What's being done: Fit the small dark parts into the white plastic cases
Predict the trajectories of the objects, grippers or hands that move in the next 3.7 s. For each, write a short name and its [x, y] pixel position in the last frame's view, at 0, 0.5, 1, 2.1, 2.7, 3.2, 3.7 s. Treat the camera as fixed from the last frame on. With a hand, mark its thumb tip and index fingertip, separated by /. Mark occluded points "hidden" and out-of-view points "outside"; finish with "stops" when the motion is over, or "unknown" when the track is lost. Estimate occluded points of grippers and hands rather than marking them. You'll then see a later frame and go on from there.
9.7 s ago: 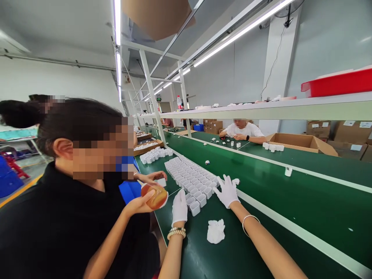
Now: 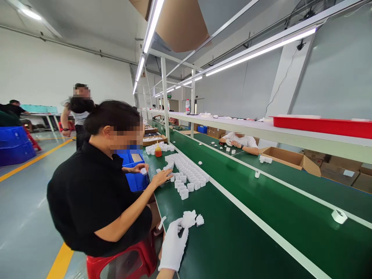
white plastic case: hidden hidden [192, 224] outside outside outside outside

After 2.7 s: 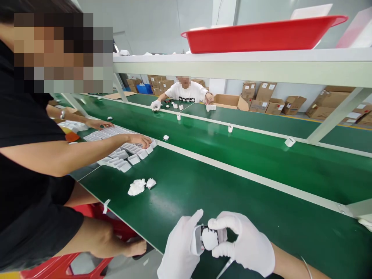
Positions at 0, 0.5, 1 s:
white plastic case: [197, 240] [200, 242] [208, 263]
dark part with white top: [211, 238] [211, 241] [216, 260]
left hand: [193, 236]/[202, 213] [197, 236]/[204, 213] [187, 188]/[194, 183]
right hand: [210, 253]/[205, 230] [213, 259]/[211, 249] outside/[201, 211]

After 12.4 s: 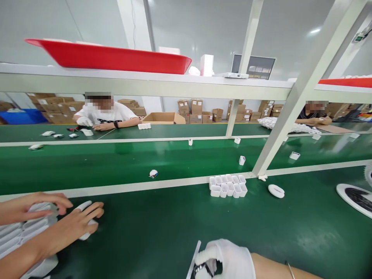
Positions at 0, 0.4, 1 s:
dark part with white top: [204, 270] [207, 258] outside
right hand: outside/[192, 271] outside/[196, 251] outside/[201, 269]

